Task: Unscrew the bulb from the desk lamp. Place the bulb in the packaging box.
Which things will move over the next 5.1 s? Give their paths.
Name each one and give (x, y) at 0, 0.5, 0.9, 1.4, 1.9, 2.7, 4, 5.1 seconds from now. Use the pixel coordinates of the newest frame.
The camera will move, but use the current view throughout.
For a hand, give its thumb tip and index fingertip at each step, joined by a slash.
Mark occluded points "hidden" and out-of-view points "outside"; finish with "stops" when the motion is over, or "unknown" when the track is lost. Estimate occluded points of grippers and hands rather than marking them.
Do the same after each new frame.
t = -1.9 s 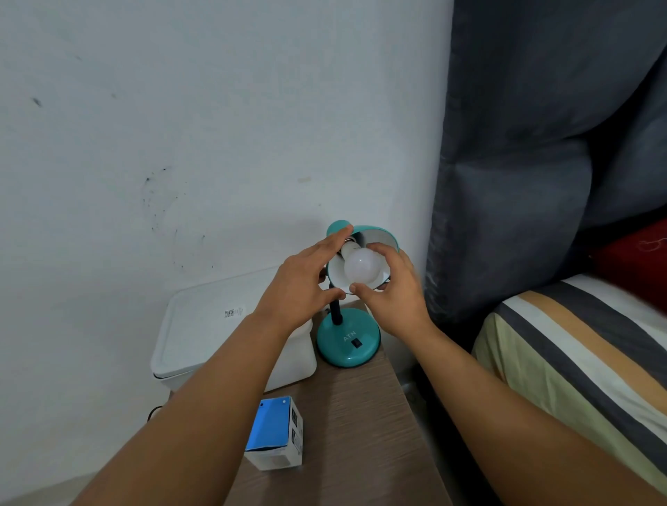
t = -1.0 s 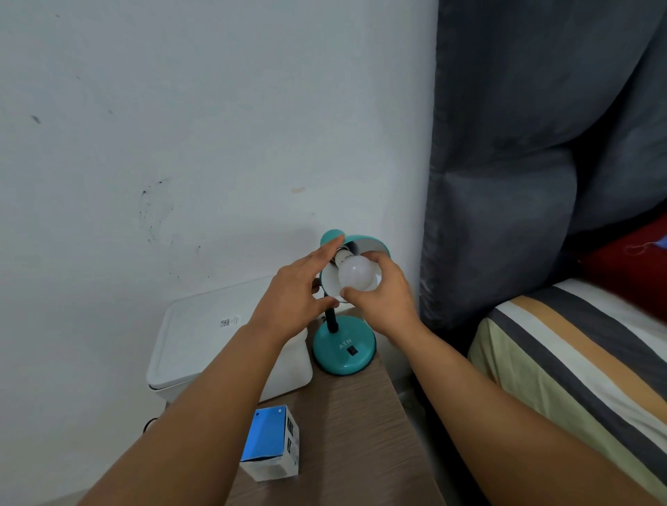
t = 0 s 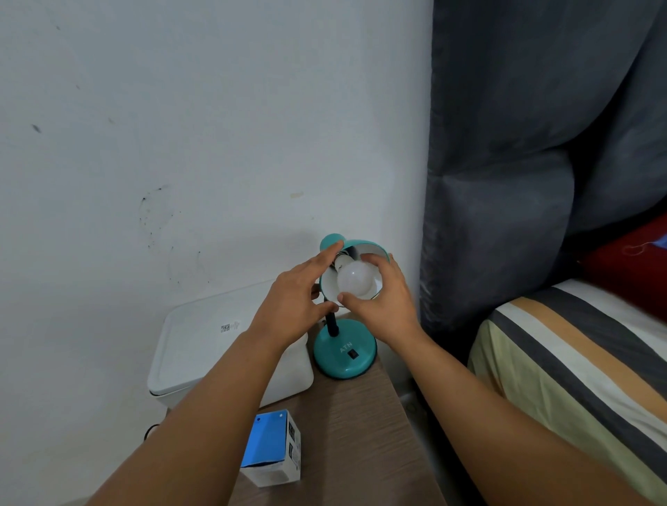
white light bulb: (354, 276) (351, 278) (354, 277) (350, 281) (352, 280) (366, 284) (360, 411) (331, 428)
left hand: (339, 302)/(340, 240) (339, 302)/(340, 239) (338, 303)/(339, 241) (340, 301)/(339, 239) (341, 302)/(338, 240) (343, 309)/(329, 236) (374, 470)/(341, 412) (375, 473)/(339, 414)
right hand: (336, 294)/(362, 255) (338, 294)/(370, 253) (346, 298)/(364, 254) (339, 300)/(370, 255) (336, 299)/(371, 258) (354, 304)/(379, 262) (359, 430)/(372, 390) (359, 440)/(375, 389)

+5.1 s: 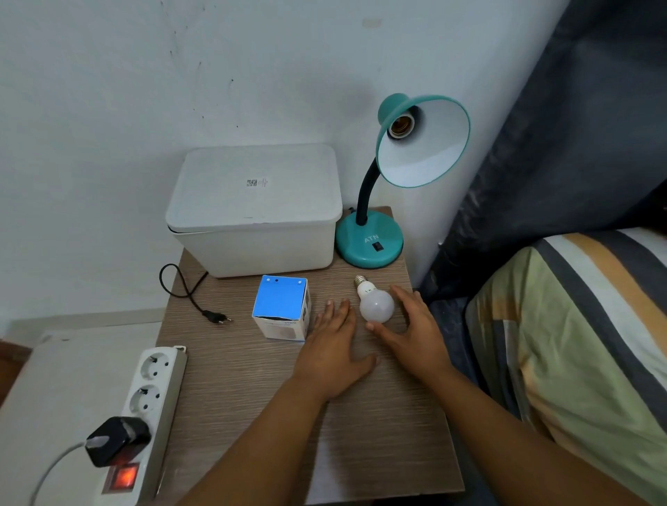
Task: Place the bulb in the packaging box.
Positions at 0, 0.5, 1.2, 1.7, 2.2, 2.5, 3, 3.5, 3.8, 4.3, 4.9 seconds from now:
white light bulb: hidden hidden hidden hidden (281, 301) (281, 301) (281, 301) (287, 298) (285, 299) (282, 296) (298, 294)
left hand: (377, 353)/(352, 298) (348, 385)/(334, 329) (295, 339)/(271, 306) (297, 323)/(271, 305) (295, 323)/(266, 295) (284, 322)/(244, 276) (282, 323)/(243, 267) (283, 326)/(249, 254) (282, 323)/(251, 249) (280, 327)/(249, 247) (277, 322)/(252, 262)
right hand: (369, 323)/(394, 285) (371, 333)/(400, 289) (292, 312)/(297, 276) (289, 314)/(297, 275) (289, 288)/(286, 273) (294, 265)/(290, 261) (289, 290)/(302, 274) (281, 310)/(296, 280) (271, 315)/(295, 299) (272, 306)/(289, 288) (294, 301)/(310, 271)

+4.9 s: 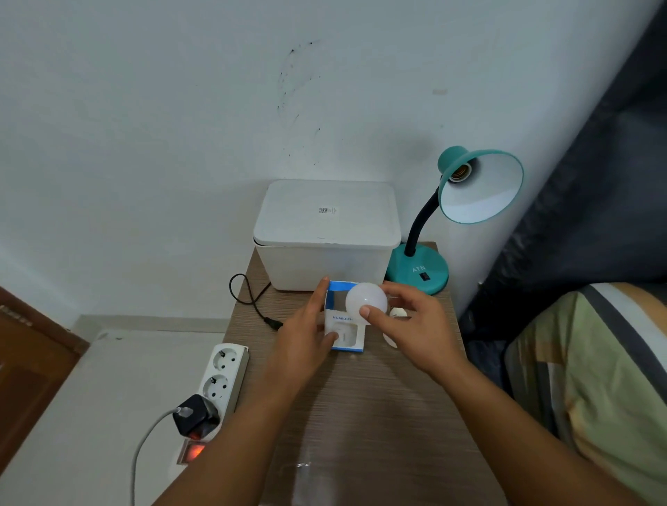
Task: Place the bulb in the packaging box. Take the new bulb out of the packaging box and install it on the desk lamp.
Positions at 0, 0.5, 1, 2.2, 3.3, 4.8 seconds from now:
white light bulb: (366, 303) (396, 303) (401, 310) (519, 227) (485, 189) (478, 187)
left hand: (334, 331)/(320, 275) (339, 346)/(326, 292) (338, 354)/(327, 309) (439, 252)/(432, 188) (451, 217)/(480, 140) (454, 218)/(478, 147)
right hand: (363, 309)/(374, 286) (395, 305)/(404, 291) (404, 310)/(413, 282) (488, 245)/(532, 210) (463, 207)/(498, 178) (461, 208)/(487, 170)

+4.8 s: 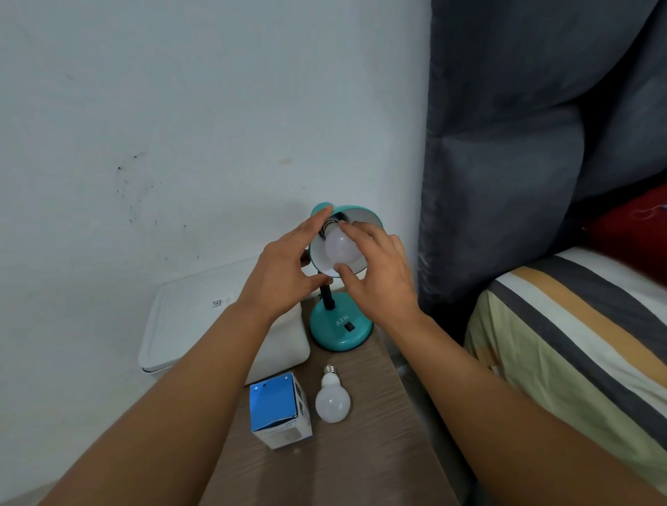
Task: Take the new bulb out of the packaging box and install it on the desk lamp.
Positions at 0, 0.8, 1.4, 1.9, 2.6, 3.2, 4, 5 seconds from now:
right hand: (338, 265)/(346, 224) (326, 257)/(352, 224) (333, 262)/(355, 223) (333, 270)/(351, 228) (327, 261)/(351, 225) (334, 251)/(360, 228) (331, 254)/(359, 230) (330, 253)/(359, 221)

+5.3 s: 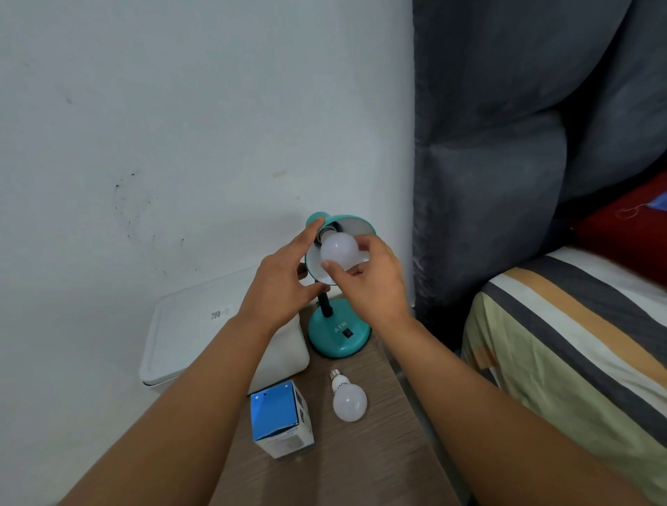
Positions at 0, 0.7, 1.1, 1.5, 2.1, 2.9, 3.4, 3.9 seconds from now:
right hand: (327, 260)/(353, 235) (326, 274)/(348, 239) (324, 270)/(348, 242) (326, 266)/(352, 245) (328, 266)/(353, 239) (320, 268)/(358, 236) (323, 266)/(354, 239) (336, 249)/(354, 245)

